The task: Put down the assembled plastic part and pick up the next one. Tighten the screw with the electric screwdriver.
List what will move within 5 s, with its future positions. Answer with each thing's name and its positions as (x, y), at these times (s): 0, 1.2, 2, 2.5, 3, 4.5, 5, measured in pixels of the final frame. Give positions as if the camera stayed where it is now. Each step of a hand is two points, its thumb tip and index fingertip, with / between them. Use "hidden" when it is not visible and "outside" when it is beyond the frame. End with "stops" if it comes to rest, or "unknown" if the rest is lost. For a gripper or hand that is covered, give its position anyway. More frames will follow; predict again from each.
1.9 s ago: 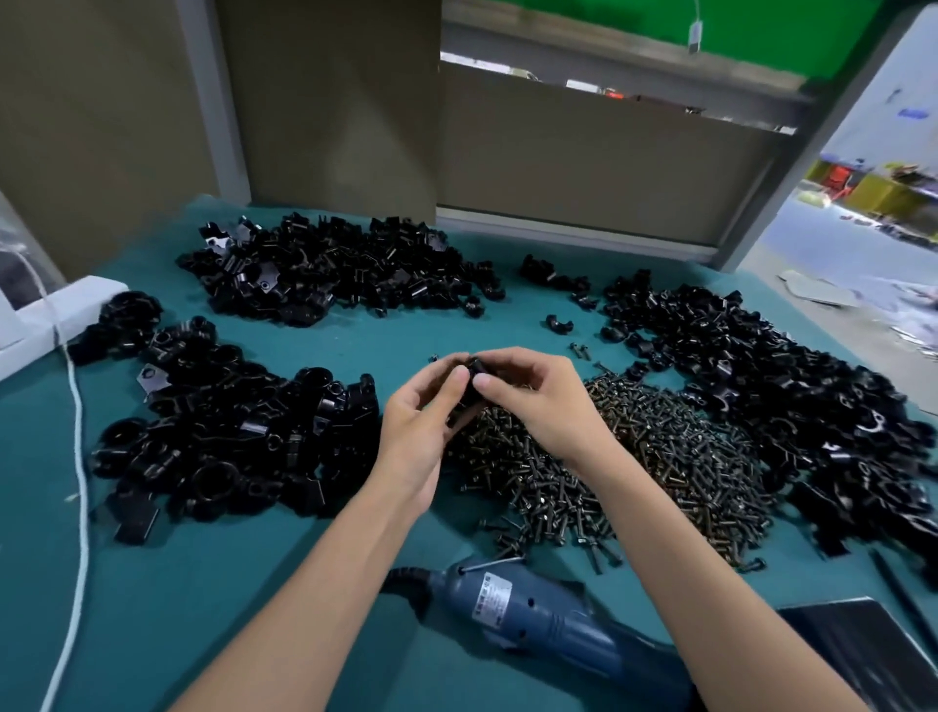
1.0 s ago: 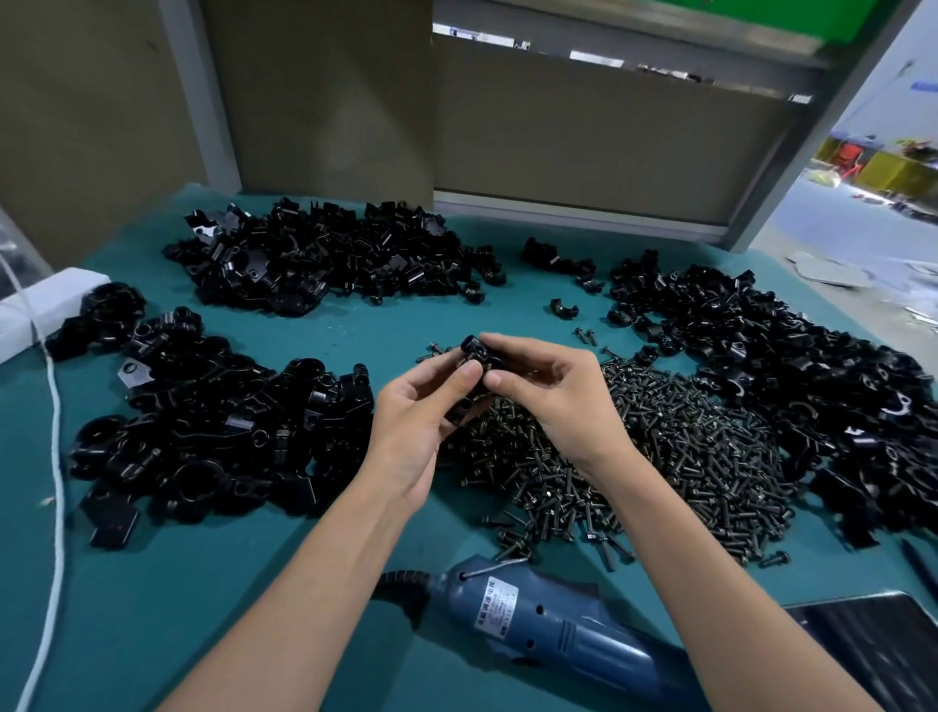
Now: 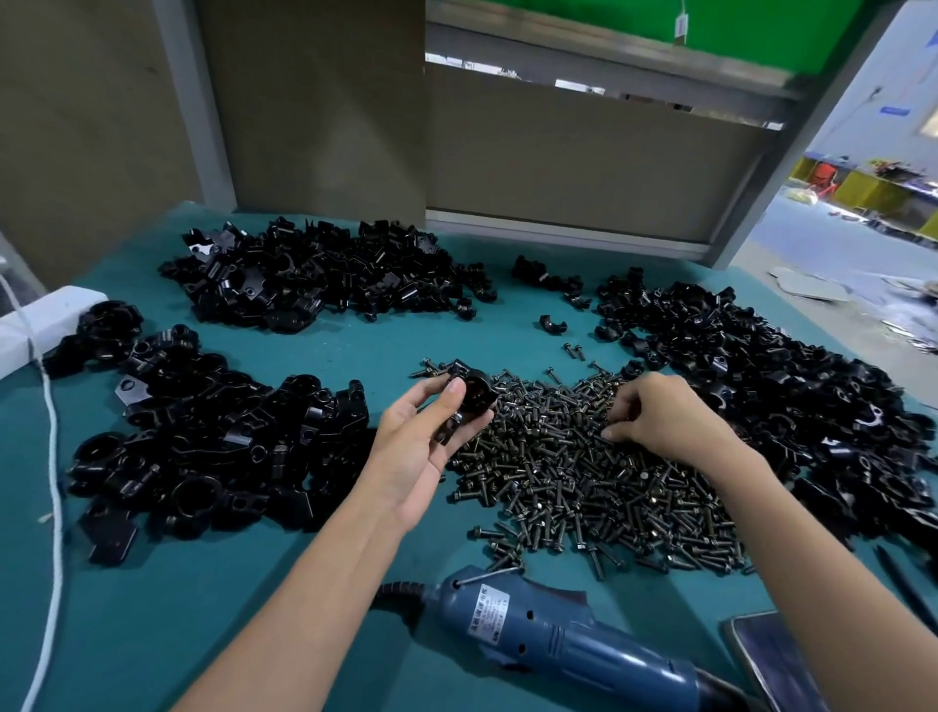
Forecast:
blue electric screwdriver: (572, 643) (572, 643) (572, 643) (572, 643) (572, 643) (726, 353) (688, 371)
black plastic ring clamp: (466, 396) (469, 399) (468, 394) (475, 399) (487, 405) (446, 409) (452, 427)
dark metal screw: hidden (562, 375) (501, 377) (476, 376) (494, 385) hidden hidden
left hand: (458, 385)/(468, 382) (460, 385)/(467, 385) (456, 382)/(467, 373) (476, 395)/(474, 385) (484, 403)/(480, 392) (486, 436)/(471, 389) (487, 456)/(485, 403)
right hand: (600, 439)/(615, 430) (559, 378)/(562, 365) (510, 378)/(503, 365) (504, 381)/(480, 366) (503, 384)/(487, 336) (727, 300)/(726, 320) (672, 331)/(671, 343)

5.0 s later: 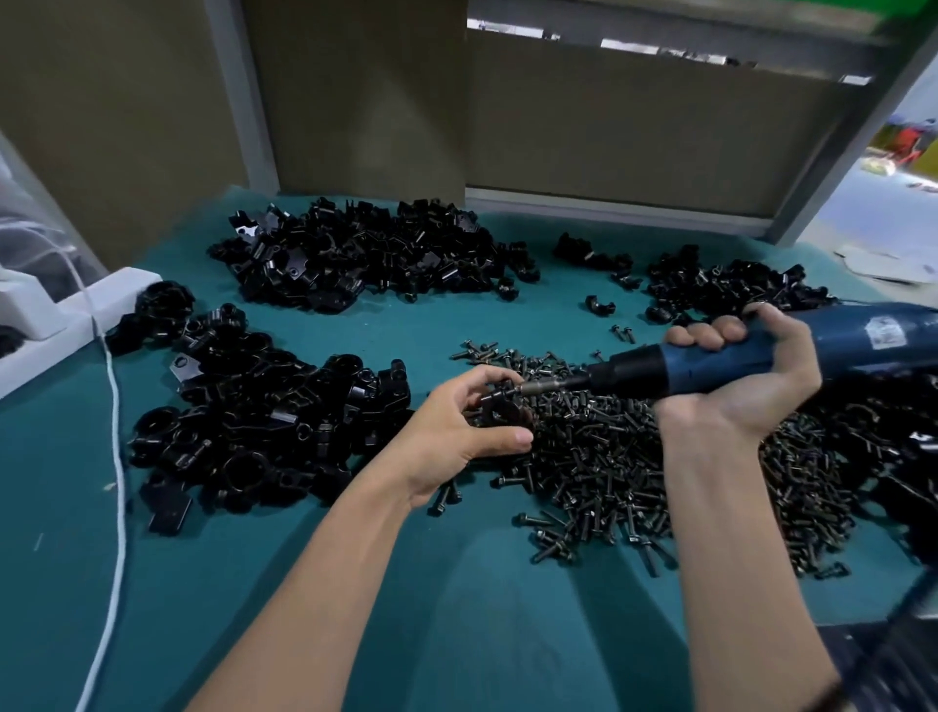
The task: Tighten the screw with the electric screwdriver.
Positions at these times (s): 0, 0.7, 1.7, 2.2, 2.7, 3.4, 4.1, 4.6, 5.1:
blue electric screwdriver: (769, 352) (762, 379) (754, 392) (744, 393) (744, 397) (759, 388) (725, 384) stops
black plastic ring clamp: (498, 410) (502, 418) (507, 419) (500, 415) (507, 416) (460, 411) (448, 407) (456, 411) (461, 416)
left hand: (535, 441)/(533, 385) (539, 455)/(543, 401) (542, 454)/(545, 403) (532, 450)/(537, 401) (539, 453)/(544, 406) (494, 447)/(503, 396) (477, 442)/(487, 386) (485, 447)/(495, 394) (490, 453)/(500, 402)
right hand: (747, 309)/(747, 321) (747, 337)/(745, 351) (754, 348)/(748, 366) (742, 346)/(740, 361) (748, 354)/(741, 365) (767, 352)/(751, 342) (725, 350)/(711, 346) stops

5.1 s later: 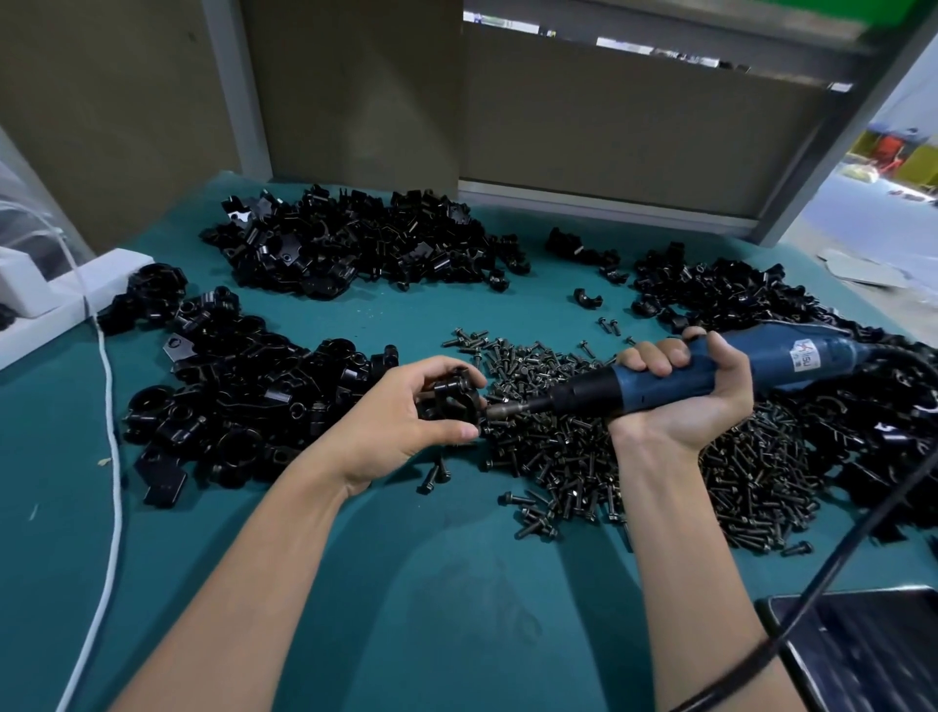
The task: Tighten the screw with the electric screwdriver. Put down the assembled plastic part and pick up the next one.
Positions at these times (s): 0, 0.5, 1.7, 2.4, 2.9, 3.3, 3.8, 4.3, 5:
blue electric screwdriver: (701, 370) (698, 370) (698, 374) (716, 365) (674, 364) hidden hidden hidden (615, 598)
black plastic ring clamp: (450, 402) (448, 402) (454, 404) (456, 407) (457, 392) (452, 409) (447, 429) (447, 429) hidden
left hand: (477, 433)/(487, 384) (481, 434)/(488, 387) (488, 433)/(493, 385) (494, 439)/(496, 393) (455, 398)/(487, 378) unknown
right hand: (700, 338)/(688, 337) (698, 338)/(685, 340) (698, 339)/(686, 344) (715, 334)/(702, 329) (628, 444)/(653, 395) unknown

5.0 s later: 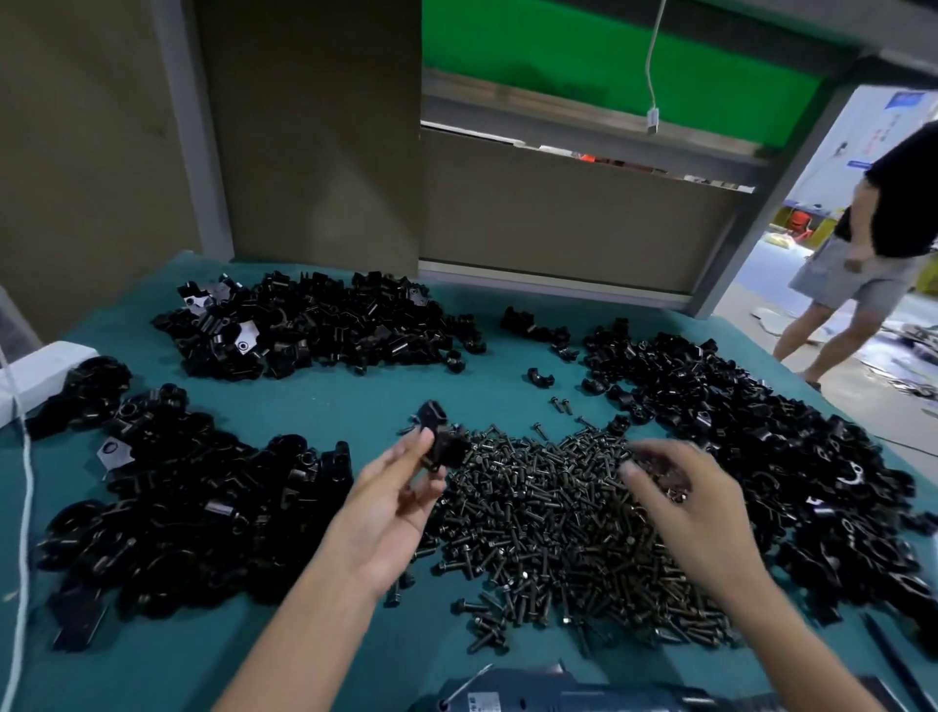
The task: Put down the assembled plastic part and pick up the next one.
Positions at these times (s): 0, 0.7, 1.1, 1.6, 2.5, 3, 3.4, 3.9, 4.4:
black plastic clamp body: (440, 440) (420, 459) (424, 449) (456, 457) (454, 461) (450, 466) (453, 460) (431, 451) (437, 453)
small black plastic clamp cap: hidden (576, 354) (530, 351) (473, 447) (467, 455) (463, 458) (463, 457) (443, 447) (448, 447)
dark metal screw: hidden hidden hidden hidden hidden hidden (466, 438) (436, 426) (440, 428)
left hand: (430, 444)/(443, 434) (412, 454)/(419, 430) (438, 464)/(437, 419) (447, 454)/(465, 426) (443, 457)/(460, 446) (442, 457)/(458, 448) (449, 461)/(458, 439) (424, 449)/(438, 437) (424, 447)/(440, 440)
right hand: (621, 464)/(623, 444) (573, 353)/(582, 339) (541, 343)/(535, 358) (482, 433)/(453, 454) (609, 466)/(632, 483) (623, 456)/(626, 456) (477, 436)/(472, 425) (502, 424)/(486, 382) (594, 450)/(589, 450)

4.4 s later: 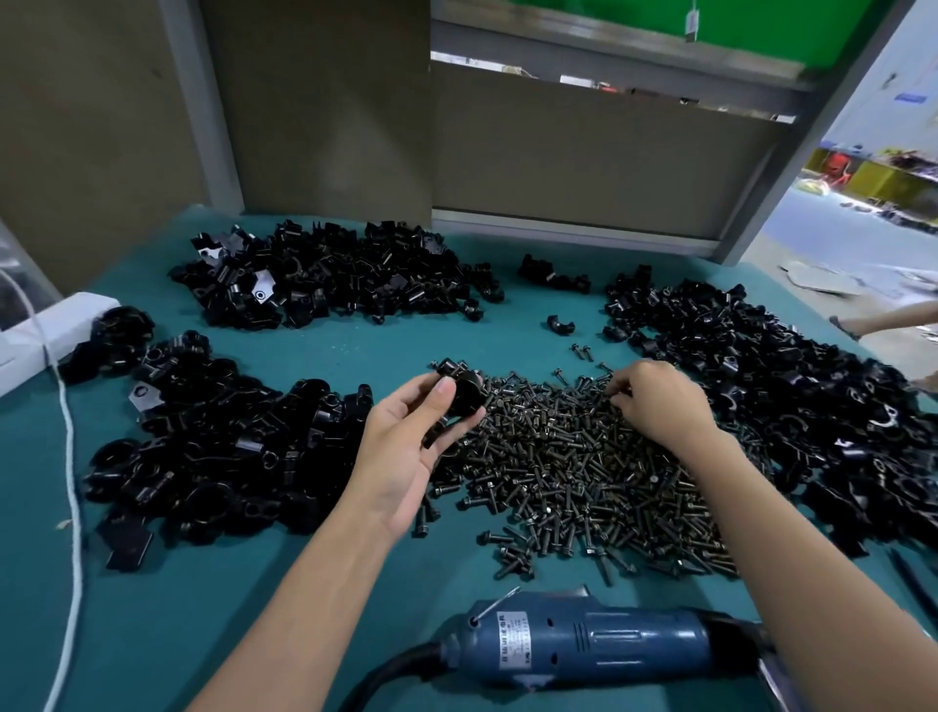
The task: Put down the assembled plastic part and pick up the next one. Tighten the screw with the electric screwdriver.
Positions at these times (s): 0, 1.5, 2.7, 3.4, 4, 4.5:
blue electric screwdriver: (594, 643) (594, 643) (764, 343) (690, 336) (680, 349) (680, 339)
black plastic clamp body: (459, 392) (451, 393) (442, 412) (450, 429) stops
small black plastic clamp cap: (471, 386) (463, 387) (459, 407) (465, 425) stops
left hand: (446, 385)/(461, 380) (435, 376)/(455, 377) (483, 431)/(473, 382) (483, 452)/(483, 396) stops
right hand: (616, 394)/(611, 395) (520, 565)/(498, 491) (736, 320)/(744, 324) (675, 296)/(674, 318) (672, 310)/(674, 334) (665, 304)/(664, 318)

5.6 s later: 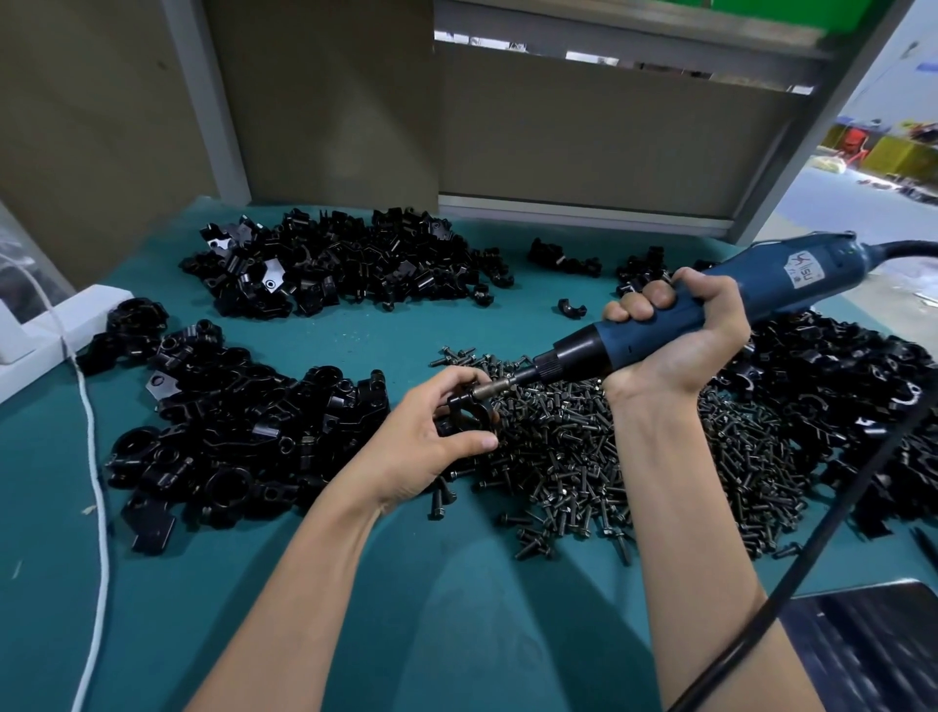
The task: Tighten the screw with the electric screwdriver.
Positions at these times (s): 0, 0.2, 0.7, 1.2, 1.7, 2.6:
blue electric screwdriver: (696, 307) (697, 305) (741, 286) (748, 289) (735, 293) (727, 289)
right hand: (672, 276)/(673, 289) (673, 273)/(675, 286) (720, 254)/(706, 233) (734, 267)/(711, 242) (714, 275)/(702, 258) (703, 276)/(694, 257)

